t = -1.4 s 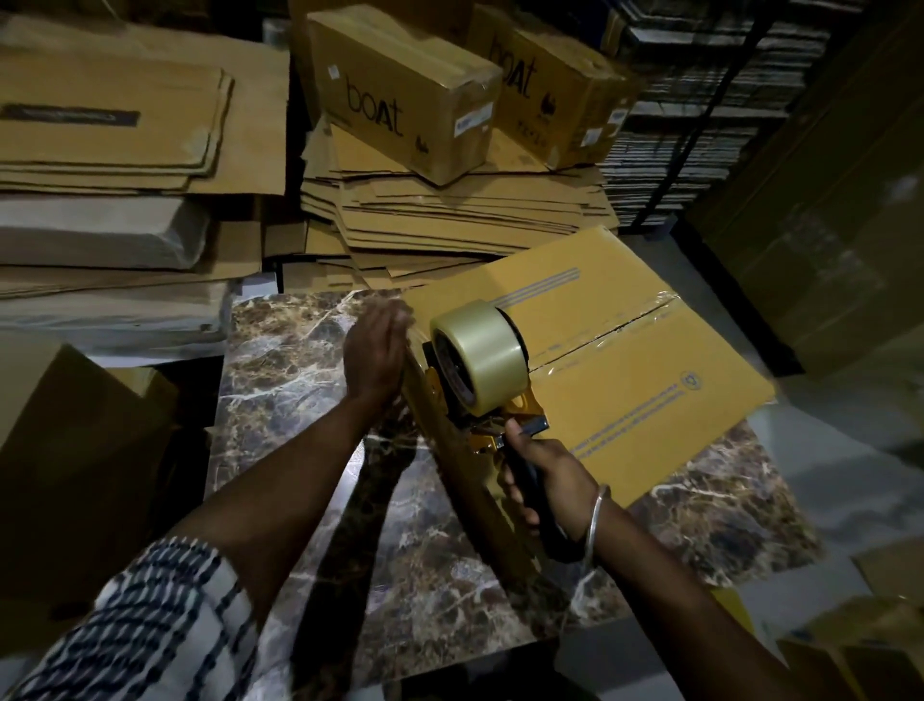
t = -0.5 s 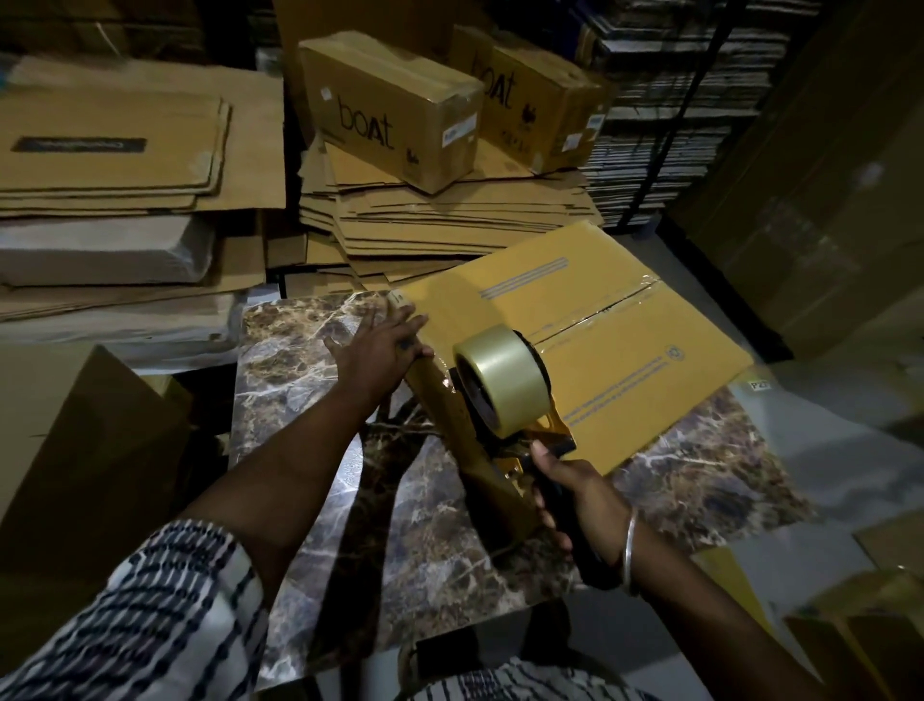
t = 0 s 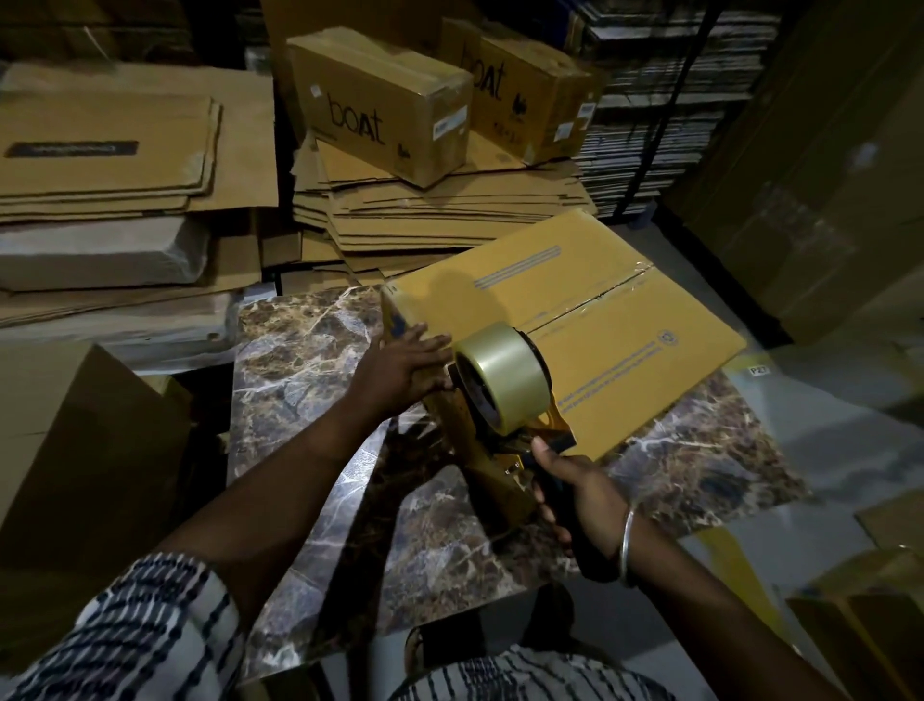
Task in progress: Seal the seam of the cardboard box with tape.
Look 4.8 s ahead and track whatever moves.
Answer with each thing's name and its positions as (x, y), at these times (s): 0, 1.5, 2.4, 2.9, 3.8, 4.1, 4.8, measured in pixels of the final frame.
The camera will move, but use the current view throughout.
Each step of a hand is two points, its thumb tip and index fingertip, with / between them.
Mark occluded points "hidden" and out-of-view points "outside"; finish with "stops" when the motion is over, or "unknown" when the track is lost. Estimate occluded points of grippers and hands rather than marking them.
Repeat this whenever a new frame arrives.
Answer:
large yellow-brown cardboard box: (563, 340) (567, 296) (567, 285) (568, 280) (572, 276) (575, 270) (573, 265)
orange tape dispenser with clear tape roll: (515, 419) (554, 402) (584, 412) (584, 405) (598, 421) (600, 421) (618, 434)
left hand: (450, 381)/(449, 353) (481, 372)/(495, 355) (495, 347)/(512, 329) (507, 367)/(518, 343) (515, 371)/(530, 336) (523, 367)/(534, 334) (528, 355)/(532, 318)
right hand: (530, 438)/(539, 496) (566, 421)/(577, 484) (602, 435)/(617, 485) (605, 433)/(608, 479) (619, 455)/(608, 465) (625, 452)/(601, 457) (637, 466)/(612, 459)

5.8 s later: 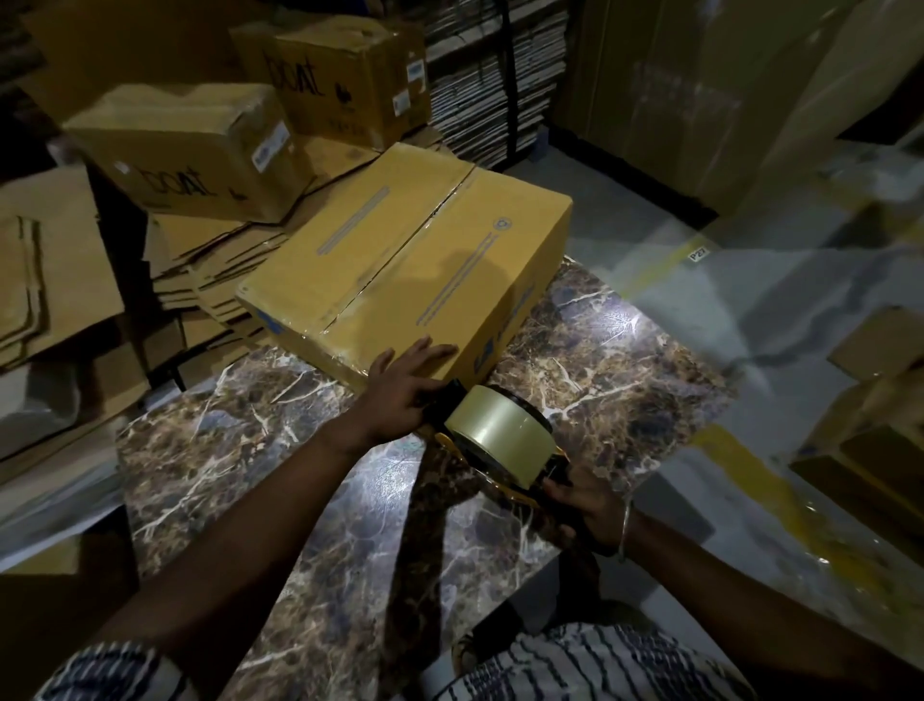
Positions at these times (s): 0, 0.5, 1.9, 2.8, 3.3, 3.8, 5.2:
large yellow-brown cardboard box: (409, 267) (408, 267) (391, 338) (393, 435) (393, 424) (394, 427) (387, 430)
orange tape dispenser with clear tape roll: (505, 454) (525, 432) (483, 371) (323, 434) (325, 435) (330, 431) (333, 430)
left hand: (447, 398)/(461, 393) (447, 402)/(449, 402) (412, 472)/(417, 402) (164, 626)/(196, 575) (234, 592)/(246, 556) (216, 549)/(230, 520) (286, 647)/(207, 585)
right hand: (545, 492)/(515, 473) (549, 456)/(546, 475) (502, 400)/(510, 430) (341, 461)/(352, 505) (343, 458)/(353, 501) (347, 453)/(357, 499) (351, 454)/(357, 498)

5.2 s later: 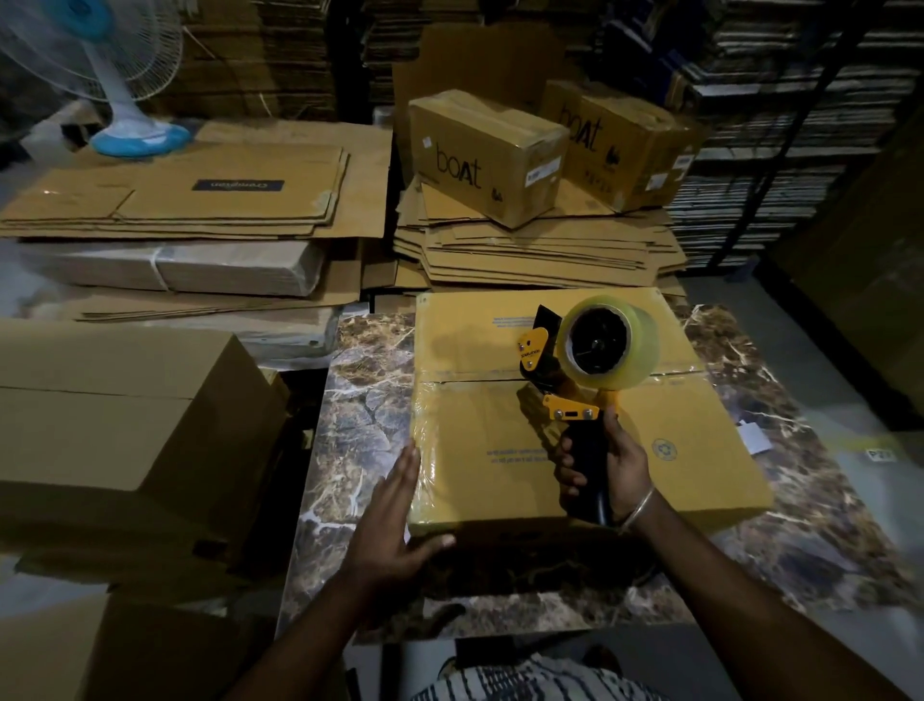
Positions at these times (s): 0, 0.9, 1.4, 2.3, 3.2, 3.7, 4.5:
orange tape dispenser with clear tape roll: (588, 386) (627, 354) (732, 332) (739, 336) (764, 340) (758, 314) (747, 313)
left hand: (451, 526)/(411, 447) (499, 397)/(509, 385) (631, 360)/(659, 363) (635, 348)/(650, 351) (673, 296)/(659, 294) (661, 275)/(657, 280) (650, 278)/(649, 280)
right hand: (605, 408)/(564, 449) (659, 375)/(615, 428) (779, 345)/(724, 401) (764, 355)/(736, 393) (777, 354)/(748, 395) (762, 327)/(739, 361) (758, 326)/(724, 364)

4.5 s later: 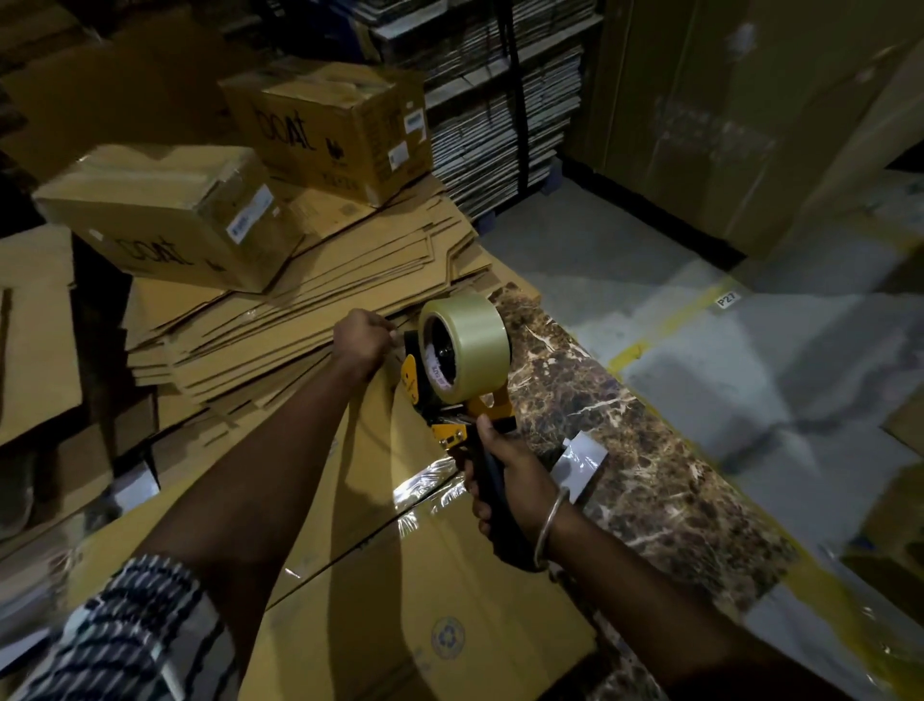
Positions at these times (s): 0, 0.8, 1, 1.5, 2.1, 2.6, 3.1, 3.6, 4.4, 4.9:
large yellow-brown cardboard box: (339, 564) (334, 573) (336, 566) (335, 569) (316, 542) (310, 552) (304, 550) (296, 553) (268, 542) (246, 534)
orange tape dispenser with clear tape roll: (465, 396) (456, 395) (471, 412) (513, 460) (471, 423) (519, 482) (511, 467) (512, 476) (535, 495) (530, 492)
left hand: (388, 335)/(392, 333) (387, 342)/(383, 381) (390, 343)/(384, 370) (415, 376)/(425, 369) (394, 376)/(394, 361) (400, 378)/(407, 350) (426, 415)/(429, 398) (404, 399)/(408, 392) (443, 448)/(446, 436) (423, 422)/(424, 419)
right hand: (478, 418)/(470, 476) (473, 401)/(478, 469) (489, 422)/(499, 492) (541, 479)/(546, 559) (487, 432)/(504, 498) (557, 501)/(568, 577) (537, 485)/(555, 556) (541, 489)/(564, 558) (568, 517)/(586, 586) (559, 514)/(584, 572)

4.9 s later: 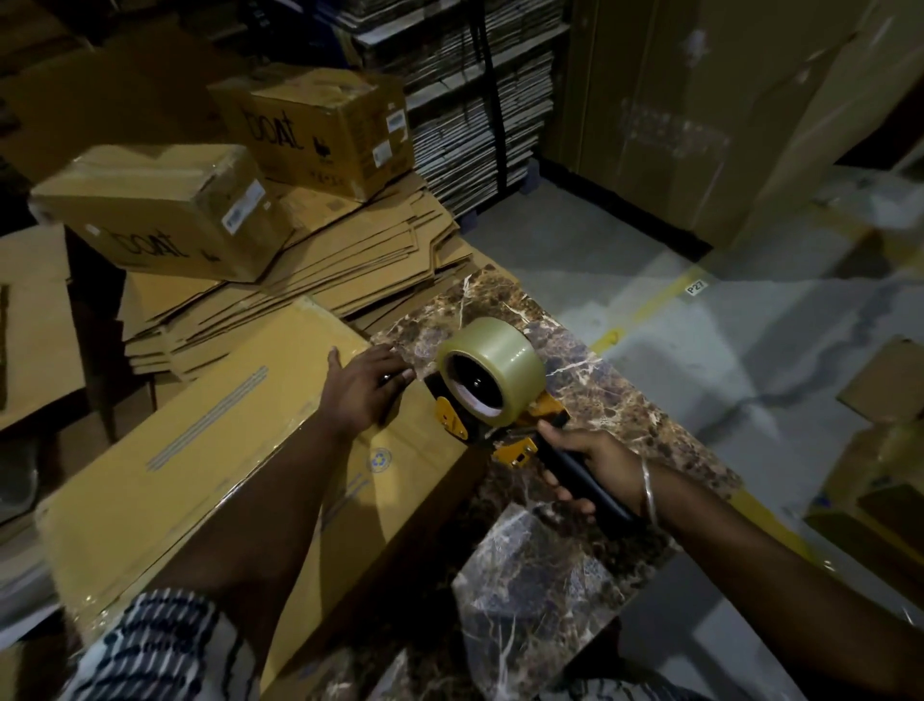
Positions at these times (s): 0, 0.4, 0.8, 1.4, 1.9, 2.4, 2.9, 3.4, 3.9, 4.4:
large yellow-brown cardboard box: (253, 484) (254, 488) (254, 485) (249, 487) (255, 487) (257, 488) (262, 488) (256, 480) (257, 482) (273, 471)
orange tape dispenser with clear tape roll: (502, 412) (511, 425) (507, 420) (542, 464) (544, 475) (562, 488) (567, 503) (564, 496) (569, 482) (603, 470)
left hand: (411, 369)/(412, 374) (432, 396)/(441, 387) (432, 397)/(438, 387) (441, 392)/(441, 392) (455, 409)/(459, 397) (463, 427)/(464, 412) (484, 430)/(485, 422) (472, 445)/(488, 428) (472, 440)/(487, 431) (502, 431)/(498, 436)
right hand: (526, 426)/(549, 474) (546, 446)/(560, 489) (529, 439)/(551, 488) (568, 497)/(575, 528) (571, 505)/(564, 534) (592, 527)/(584, 545) (604, 537)/(569, 538) (595, 527)/(571, 525) (598, 516)/(564, 536) (626, 505)/(605, 517)

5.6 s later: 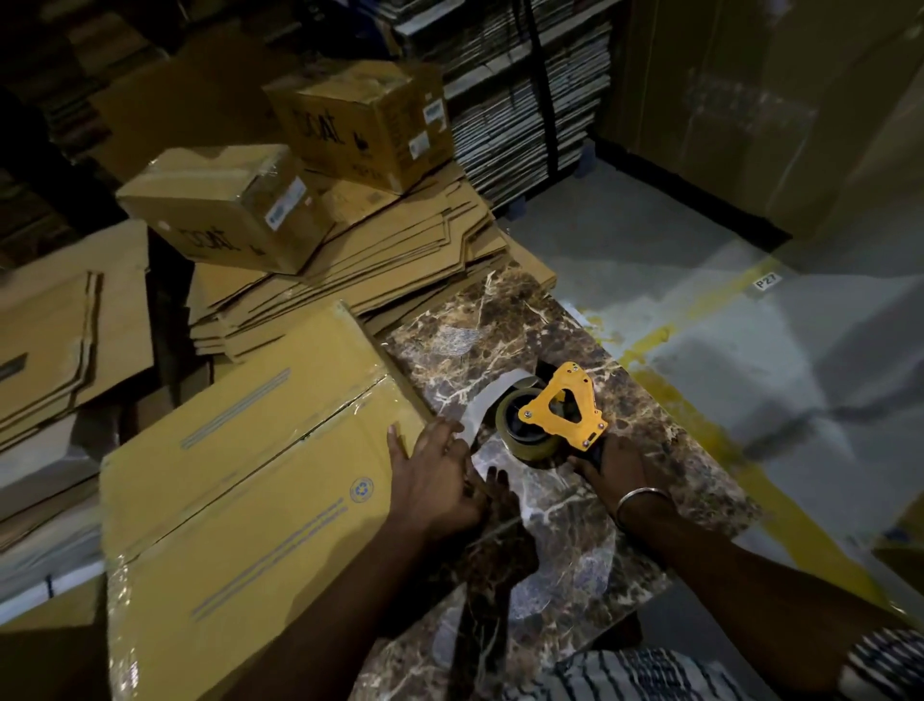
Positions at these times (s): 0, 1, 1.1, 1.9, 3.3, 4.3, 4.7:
large yellow-brown cardboard box: (274, 499) (258, 507) (259, 507) (260, 504) (240, 519) stops
left hand: (486, 479)/(464, 447) (475, 476)/(462, 425) (473, 473)/(461, 430) (471, 474)/(465, 457) (449, 508)/(407, 430) (443, 498)/(425, 438) (414, 477)/(376, 429)
right hand: (568, 459)/(597, 449) (465, 445)/(457, 429) (465, 450)/(456, 435) (468, 482)/(469, 439) (431, 523)/(428, 479) (444, 520)/(435, 487) (445, 516)/(441, 477)

